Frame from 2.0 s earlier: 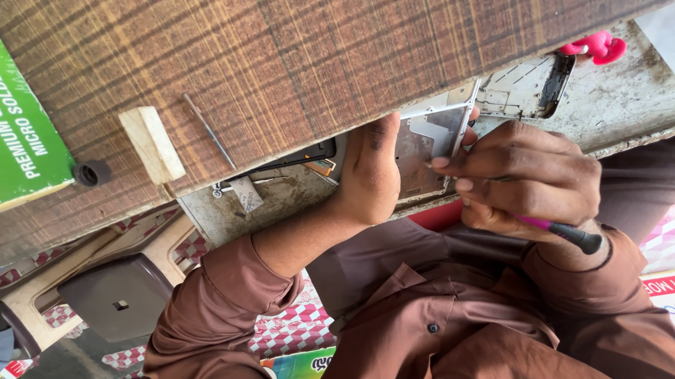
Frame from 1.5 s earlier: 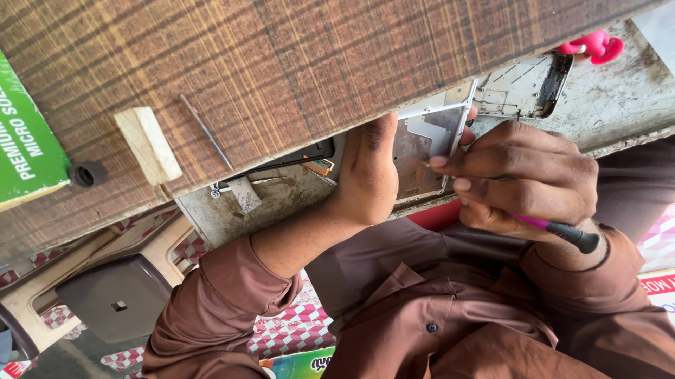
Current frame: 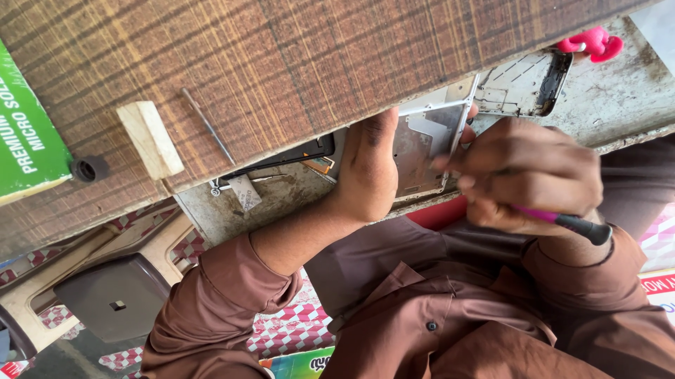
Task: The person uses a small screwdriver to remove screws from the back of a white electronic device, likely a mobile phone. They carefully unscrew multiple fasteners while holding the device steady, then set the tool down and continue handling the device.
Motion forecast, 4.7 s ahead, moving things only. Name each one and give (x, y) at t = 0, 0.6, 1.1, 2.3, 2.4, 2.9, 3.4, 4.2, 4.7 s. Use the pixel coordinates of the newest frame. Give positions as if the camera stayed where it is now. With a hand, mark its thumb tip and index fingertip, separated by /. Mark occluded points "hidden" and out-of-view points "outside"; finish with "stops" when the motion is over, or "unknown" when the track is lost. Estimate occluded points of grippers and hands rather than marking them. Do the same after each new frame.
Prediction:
pink and black screwdriver: (534, 213) (536, 207) (522, 205) (520, 208) (518, 212) stops
right hand: (461, 180)/(482, 184) (459, 179)/(479, 181) (450, 182)/(467, 182) (444, 186)/(463, 181) (444, 188)/(463, 184) (442, 184)/(462, 182) (440, 183)/(459, 186) (440, 183)/(464, 184) (440, 180)/(465, 188)

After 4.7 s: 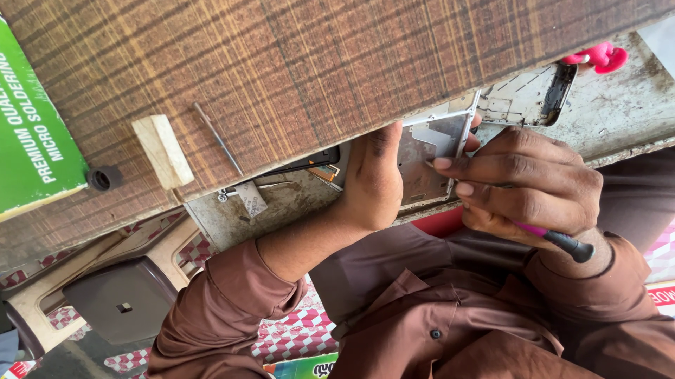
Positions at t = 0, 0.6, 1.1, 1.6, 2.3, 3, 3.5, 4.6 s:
white phone frame with metal plate: (433, 139) (436, 137) (439, 137) (439, 138) (431, 139) (414, 144) (427, 131) (429, 134)
pink and black screwdriver: (523, 225) (525, 229) (521, 225) (516, 227) (538, 218) (566, 238) (527, 218) (524, 217)
left hand: (388, 125)/(407, 101) (390, 119)/(417, 99) (390, 120)/(422, 100) (392, 116)/(433, 105) (388, 115)/(443, 109) (386, 132)/(454, 126) (404, 138)/(410, 124) (398, 129)/(430, 130)
right hand: (446, 191)/(471, 198) (450, 190)/(472, 194) (449, 189)/(467, 190) (446, 189)/(464, 193) (480, 193)/(497, 191) (522, 252)/(503, 199) (469, 195)/(482, 188) (472, 189)/(476, 189)

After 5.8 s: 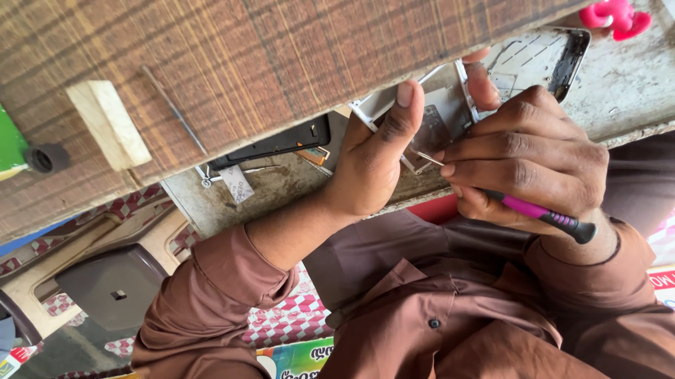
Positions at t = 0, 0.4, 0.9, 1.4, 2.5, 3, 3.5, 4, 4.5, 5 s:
white phone frame with metal plate: (438, 100) (440, 93) (437, 96) (437, 98) (437, 95) (421, 121) (445, 169) (425, 168) (408, 166) (390, 165)
pink and black screwdriver: (510, 201) (515, 201) (509, 201) (510, 203) (504, 204) (613, 208) (552, 264) (562, 273) (565, 241) (551, 244)
left hand: (403, 90)/(464, 69) (407, 91)/(466, 70) (410, 94)/(466, 74) (410, 93)/(464, 71) (411, 89)/(461, 65) (404, 96)/(470, 74) (450, 206)/(493, 169) (416, 187)/(469, 155) (387, 171)/(450, 144) (350, 163)/(441, 140)
right hand: (444, 168)/(454, 173) (447, 167)/(459, 174) (440, 167)/(452, 171) (444, 164)/(454, 172) (440, 163)/(448, 173) (556, 178)/(561, 166) (520, 214)/(532, 221) (533, 247)/(531, 235) (547, 210)/(525, 200) (546, 239)/(525, 227)

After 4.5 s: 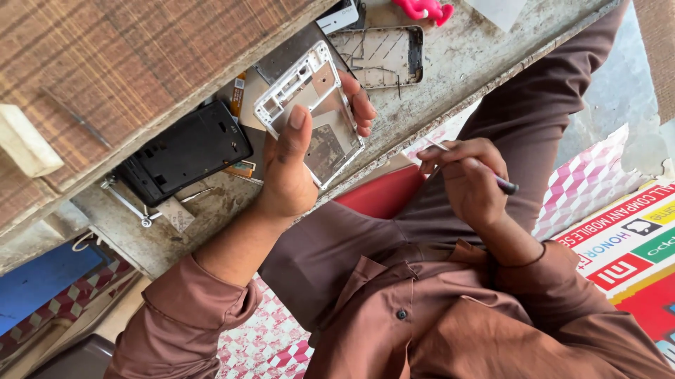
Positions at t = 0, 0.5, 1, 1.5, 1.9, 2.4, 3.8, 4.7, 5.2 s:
white phone frame with metal plate: (320, 116) (307, 121) (306, 115) (308, 110) (308, 108) (303, 112) (305, 106) (308, 106) (310, 100)
pink and black screwdriver: (478, 171) (466, 173) (454, 183) (412, 208) (411, 222) (467, 223) (402, 156) stops
left hand: (298, 113)/(351, 98) (270, 117)/(344, 98) (264, 112)/(348, 94) (264, 110)/(347, 90) (240, 102)/(346, 89) (237, 105)/(340, 82) (244, 84)/(318, 86) (266, 85)/(331, 95) (265, 80)/(332, 95)
right hand: (457, 151)/(439, 148) (461, 170)/(443, 166) (440, 167)/(424, 166) (406, 216)/(397, 194) (405, 226)/(385, 207) (446, 221)/(426, 194) (334, 146)/(346, 145) (343, 149)/(345, 145) (348, 150)/(350, 147)

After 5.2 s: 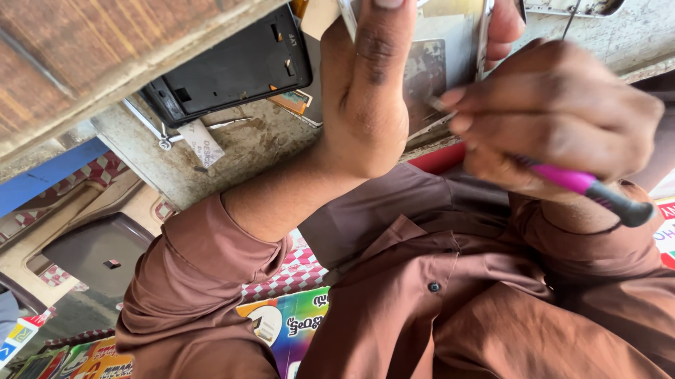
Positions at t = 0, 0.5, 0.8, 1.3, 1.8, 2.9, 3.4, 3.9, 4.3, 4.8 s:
white phone frame with metal plate: (441, 40) (440, 42) (440, 42) (439, 45) (437, 36) (439, 34) (437, 31) (433, 32) stops
pink and black screwdriver: (546, 169) (550, 167) (542, 173) (537, 176) (537, 174) (536, 180) (541, 178) (544, 179) (549, 177) (538, 182)
left hand: outside/(472, 33) outside/(468, 44) outside/(469, 47) outside/(464, 55) outside/(467, 28) outside/(475, 7) outside/(478, 1) outside/(467, 48) outside/(466, 51) (398, 30)/outside
right hand: (456, 123)/(466, 123) (457, 138)/(469, 133) (447, 130)/(457, 125) (449, 132)/(455, 132) (458, 122)/(461, 127) (443, 127)/(453, 124) (446, 120)/(458, 124) (451, 126)/(458, 129) (453, 132)/(457, 129) (446, 121)/(456, 122)

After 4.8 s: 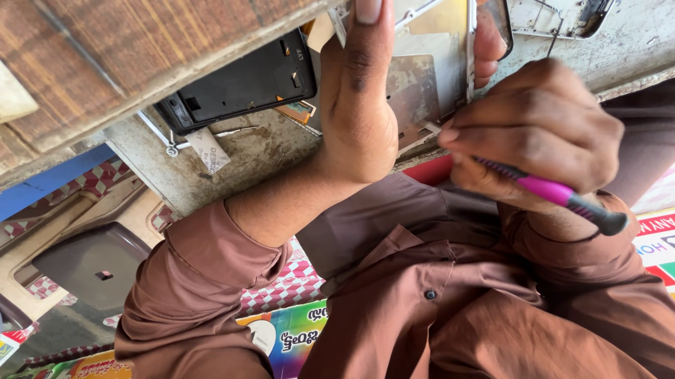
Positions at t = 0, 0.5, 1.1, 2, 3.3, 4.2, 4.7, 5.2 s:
white phone frame with metal plate: (428, 44) (425, 48) (430, 55) (435, 68) stops
pink and black screwdriver: (529, 183) (533, 186) (530, 185) (542, 174) (539, 177) (541, 175) (543, 176) (548, 172)
left hand: (400, 44)/outside (372, 33)/(401, 8) (371, 8)/(460, 61) (396, 14)/(468, 69) (392, 27)/(462, 63) (393, 32)/(462, 53) (398, 45)/(428, 23) (392, 19)/(464, 47)
right hand: (443, 127)/(453, 128) (451, 128)/(460, 132) (438, 136)/(448, 127) (455, 143)/(457, 130) (458, 138)/(458, 127) (460, 139)/(460, 132) (456, 146)/(461, 134) (460, 134)/(459, 128)

